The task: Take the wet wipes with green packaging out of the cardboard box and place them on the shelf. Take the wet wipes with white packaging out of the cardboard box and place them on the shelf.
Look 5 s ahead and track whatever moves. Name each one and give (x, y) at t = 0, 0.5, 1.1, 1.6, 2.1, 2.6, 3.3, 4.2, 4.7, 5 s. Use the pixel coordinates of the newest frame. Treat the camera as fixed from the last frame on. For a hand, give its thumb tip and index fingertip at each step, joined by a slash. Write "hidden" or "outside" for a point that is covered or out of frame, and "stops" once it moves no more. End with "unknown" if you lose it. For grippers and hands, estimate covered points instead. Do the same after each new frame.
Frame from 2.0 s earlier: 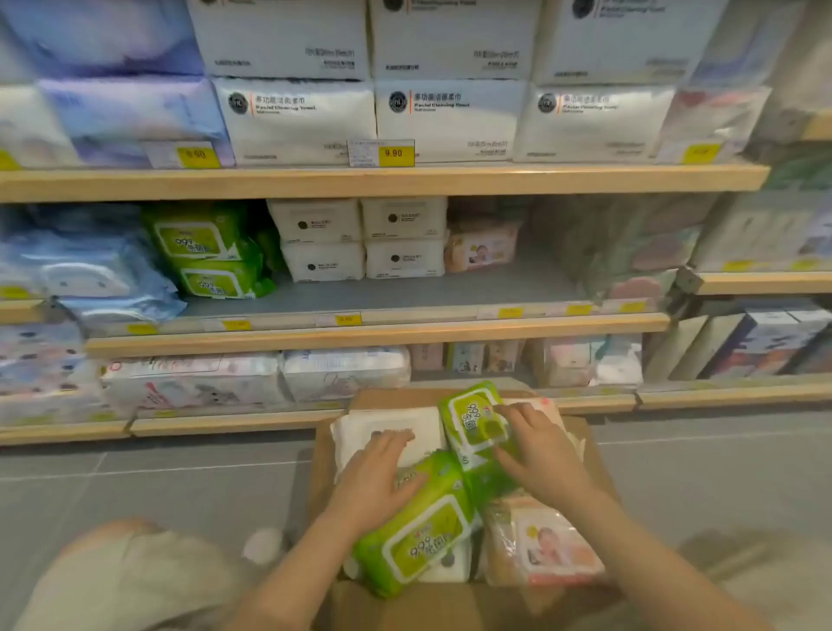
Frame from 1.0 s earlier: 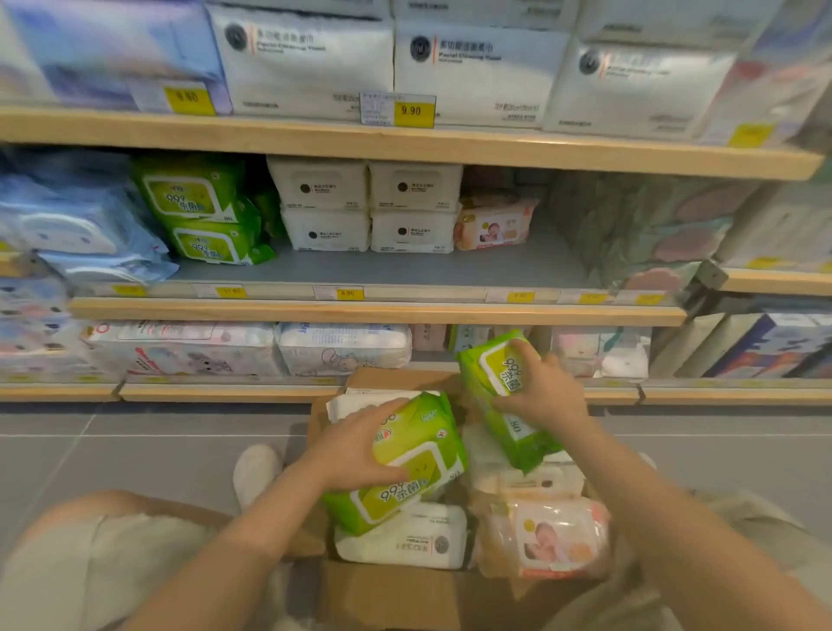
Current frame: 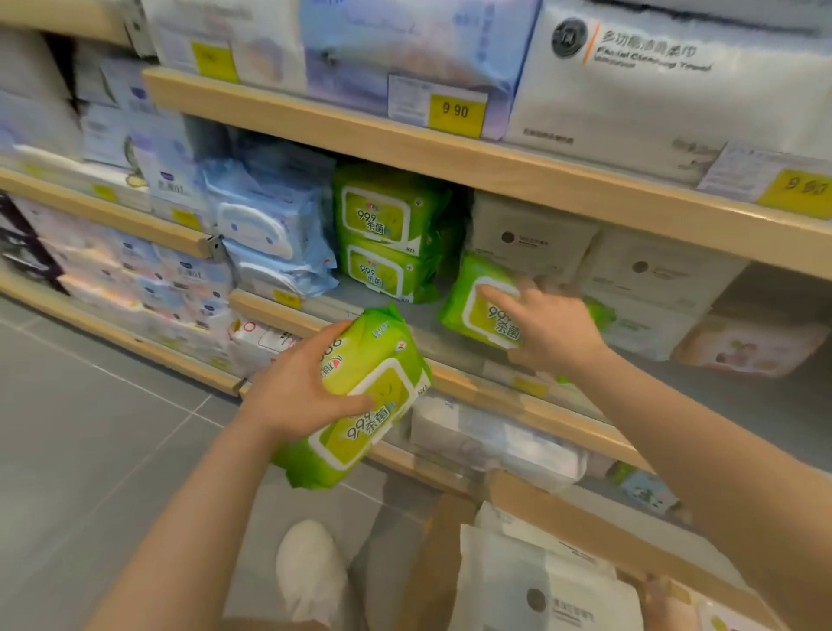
green wet wipes pack: (354, 397) (352, 392) (306, 397) (303, 406) (375, 396) (378, 230) (366, 235) stops
green wet wipes pack: (514, 312) (479, 323) (388, 294) (362, 287) (366, 298) stops
white wet wipes pack: (546, 588) (546, 588) (546, 588) (546, 588) (546, 588) (546, 588) (546, 588) (543, 601) (536, 599) (535, 604)
left hand: (376, 404)/(352, 317) (375, 393)/(349, 318) (315, 398)/(287, 321) (304, 407)/(291, 332) (352, 410)/(309, 313) (345, 222)/(314, 196) (365, 253)/(341, 232) outside/(606, 579) outside/(617, 573) outside/(622, 578)
right hand: (511, 347)/(482, 284) (485, 341)/(475, 285) (401, 318)/(398, 272) (360, 332)/(353, 263) (385, 413)/(394, 347) (387, 244)/(408, 228) (483, 274)/(489, 253) outside outside outside

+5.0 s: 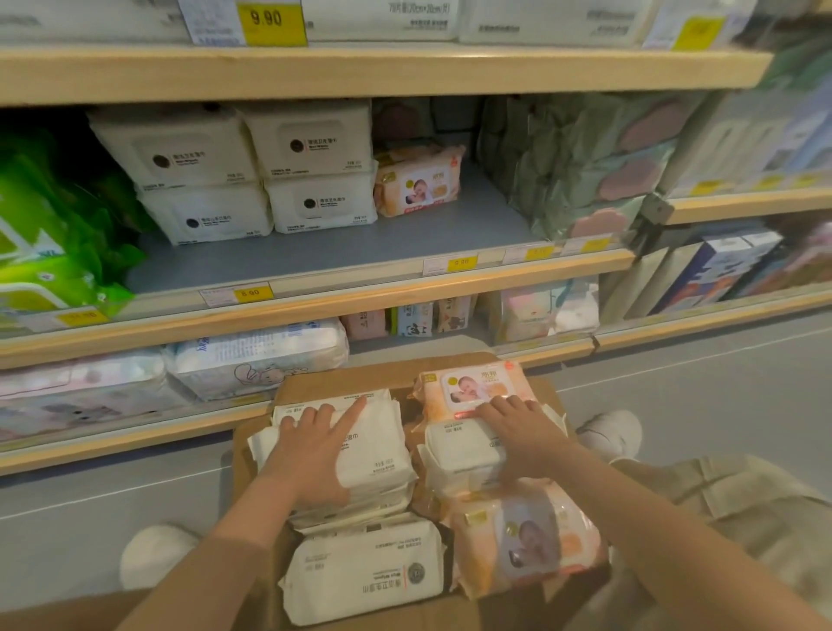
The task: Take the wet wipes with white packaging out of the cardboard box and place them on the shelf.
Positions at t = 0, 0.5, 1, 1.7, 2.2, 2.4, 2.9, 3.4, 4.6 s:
white wet wipes pack: (335, 449) (243, 389) (41, 388) (11, 360) (35, 355) (32, 355) (32, 352) (47, 321) (21, 338)
white wet wipes pack: (478, 451) (448, 379) (266, 270) (202, 244) (200, 236) (191, 231) (199, 233) (252, 212) (200, 232)
left hand: (351, 489)/(361, 390) (272, 438)/(266, 323) (72, 439)/(21, 316) (39, 396)/outside (70, 392)/(9, 290) (67, 394)/(6, 292) (69, 389)/(13, 289) (92, 358)/(31, 257) (73, 375)/(6, 274)
right hand: (489, 480)/(471, 408) (460, 416)/(447, 335) (282, 296)/(267, 221) (212, 258)/(197, 208) (230, 249)/(216, 215) (215, 244)/(204, 210) (209, 249)/(257, 200) (256, 224)/(275, 180) (216, 244)/(198, 205)

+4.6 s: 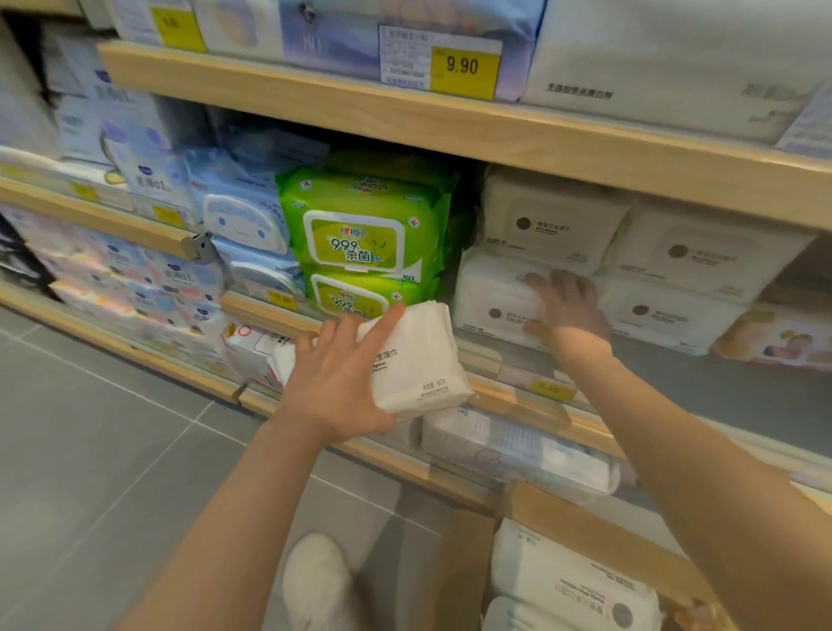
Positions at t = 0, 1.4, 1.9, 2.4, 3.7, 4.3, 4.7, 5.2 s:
white wet wipes pack: (377, 360) (660, 448) (722, 356) (654, 333) (686, 350) stops
white wet wipes pack: (520, 299) (551, 296) (551, 296) (515, 291) (506, 288) stops
left hand: (394, 415)/(394, 298) (647, 456)/(610, 373) (658, 313)/(600, 295) (566, 312)/(573, 274) (565, 446)/(546, 399) outside outside outside/(558, 590)
right hand: (531, 319)/(533, 274) (736, 484)/(755, 359) (736, 392)/(752, 286) (639, 351)/(652, 292) (681, 458)/(672, 398) outside outside outside

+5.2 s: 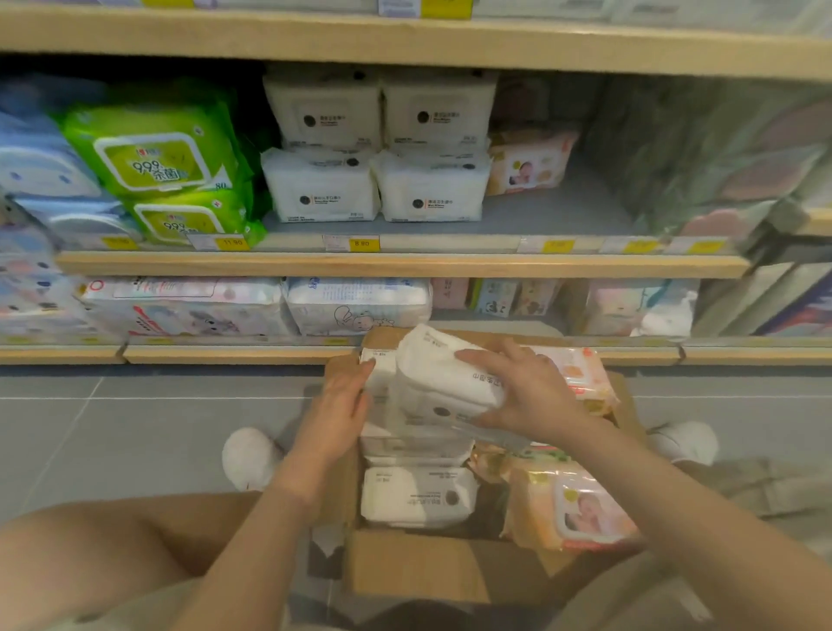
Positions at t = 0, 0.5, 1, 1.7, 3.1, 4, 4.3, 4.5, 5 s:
white wet wipes pack: (458, 380) (556, 369) (559, 372) (562, 362) (305, 195) (307, 200) stops
white wet wipes pack: (413, 440) (411, 425) (413, 424) (394, 384) (170, 273) (204, 269) (247, 278) (303, 292) (378, 277)
left hand: (368, 392)/(375, 355) (400, 484)/(423, 413) (424, 442)/(449, 386) (424, 414)/(437, 342) (194, 292)/(174, 208) (217, 287)/(206, 206) (256, 300)/(231, 203) (298, 317)/(286, 218) (340, 248)/(330, 229)
right hand: (472, 420)/(458, 349) (557, 392)/(565, 336) (556, 395)/(571, 335) (554, 380)/(561, 309) (313, 216)/(287, 165) (308, 225)/(290, 169) (295, 266)/(265, 195) (316, 303)/(302, 240) (410, 267)/(404, 235)

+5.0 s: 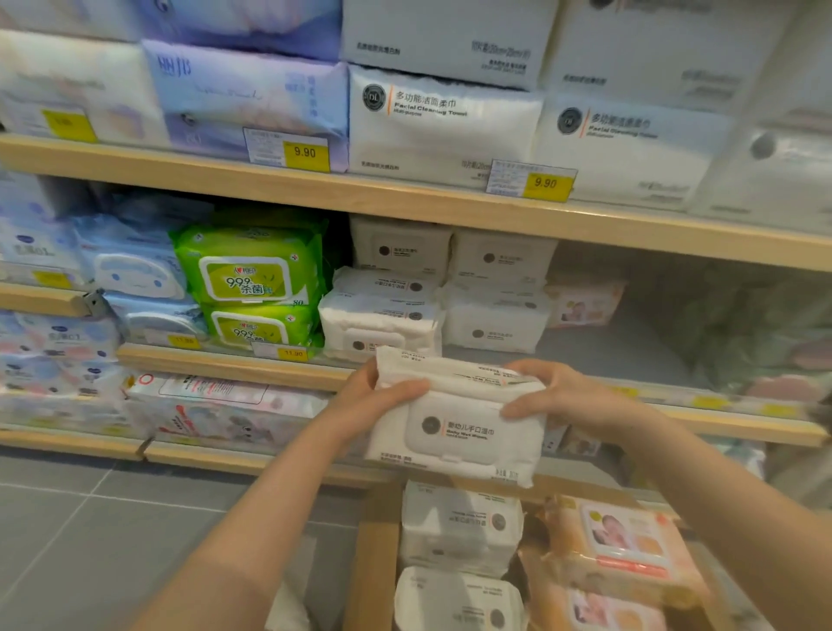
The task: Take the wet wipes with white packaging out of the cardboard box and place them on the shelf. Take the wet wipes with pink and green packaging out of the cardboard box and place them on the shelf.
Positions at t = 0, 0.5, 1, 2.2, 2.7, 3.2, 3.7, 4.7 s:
white wet wipes pack: (458, 419) (499, 443) (504, 337) (487, 339) stops
pink baby wipes pack: (621, 546) (621, 546) (621, 546) (621, 546) (601, 541) (593, 553) (742, 571) (768, 534)
pink baby wipes pack: outside outside outside outside outside outside outside (584, 529)
left hand: (440, 396)/(418, 367) (496, 410)/(474, 374) (421, 331)/(422, 306) (456, 364)/(452, 331) (584, 579)/(590, 541) (501, 573)/(495, 500) outside/(657, 605) (607, 573)/(573, 492)
right hand: (504, 420)/(496, 384) (500, 465)/(488, 386) (498, 348)/(498, 284) (510, 367)/(496, 328) (654, 587)/(645, 526) (600, 587)/(595, 502) (750, 613)/(769, 526) (772, 583)/(804, 499)

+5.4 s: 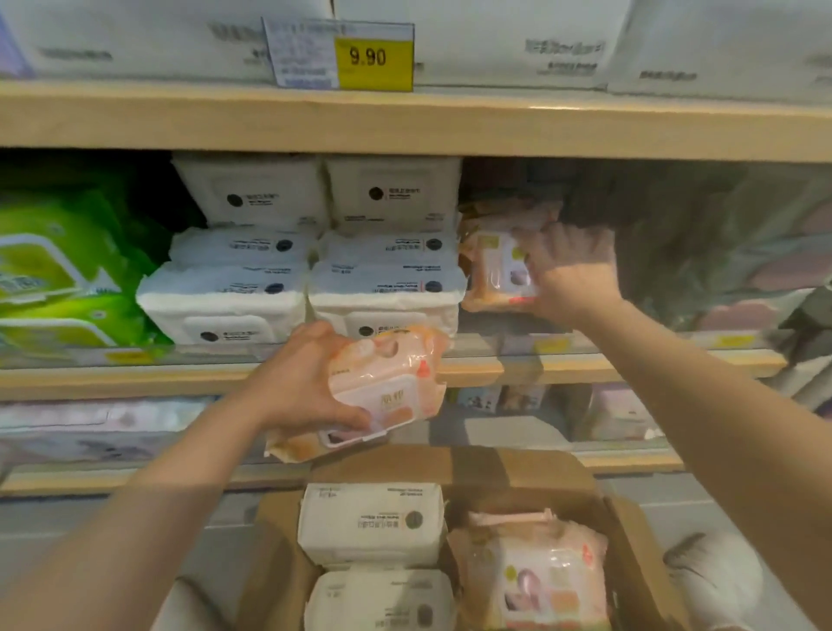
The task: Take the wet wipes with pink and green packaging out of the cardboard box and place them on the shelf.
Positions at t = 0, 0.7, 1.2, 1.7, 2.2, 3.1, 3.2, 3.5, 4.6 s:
pink baby wipes pack: (526, 269) (534, 289) (522, 272) (519, 269) (526, 261) stops
pink baby wipes pack: (364, 390) (416, 366) (426, 353) (427, 349) (471, 389) (529, 283) (526, 285) (538, 303) (540, 304)
left hand: (377, 426)/(367, 344) (414, 411)/(411, 335) (424, 398)/(421, 321) (422, 399)/(422, 319) (466, 432)/(461, 334) (431, 299)/(427, 267) (447, 297)/(424, 274) (532, 276)/(511, 236) (528, 274)/(501, 246)
right hand: (514, 282)/(523, 227) (520, 315)/(538, 274) (495, 280)/(507, 241) (470, 272)/(483, 246) (501, 419)/(480, 326) (557, 305)/(542, 237) (551, 311)/(539, 245) (554, 327)/(536, 261) (569, 253)/(553, 268)

